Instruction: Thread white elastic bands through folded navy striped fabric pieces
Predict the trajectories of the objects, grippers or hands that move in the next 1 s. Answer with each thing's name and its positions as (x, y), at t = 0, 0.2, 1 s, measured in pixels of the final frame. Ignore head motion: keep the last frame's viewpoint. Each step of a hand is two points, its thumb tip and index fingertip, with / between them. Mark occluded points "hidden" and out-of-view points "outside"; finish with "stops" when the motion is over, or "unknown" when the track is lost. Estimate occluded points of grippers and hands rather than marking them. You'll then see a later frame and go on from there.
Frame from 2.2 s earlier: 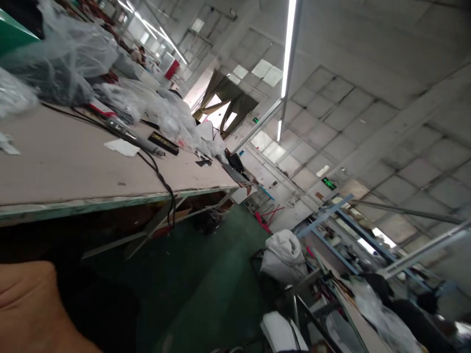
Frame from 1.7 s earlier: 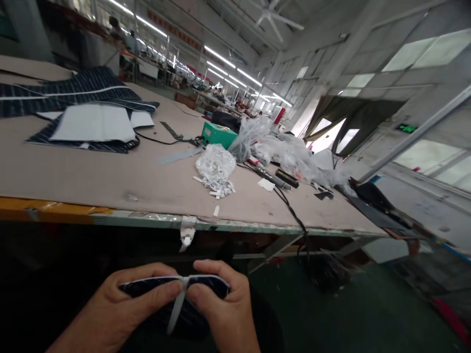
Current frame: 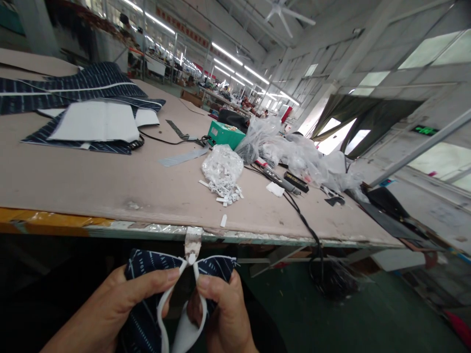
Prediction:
right hand: (200, 280)/(203, 294) (199, 281)/(205, 291) (195, 277)/(196, 282)

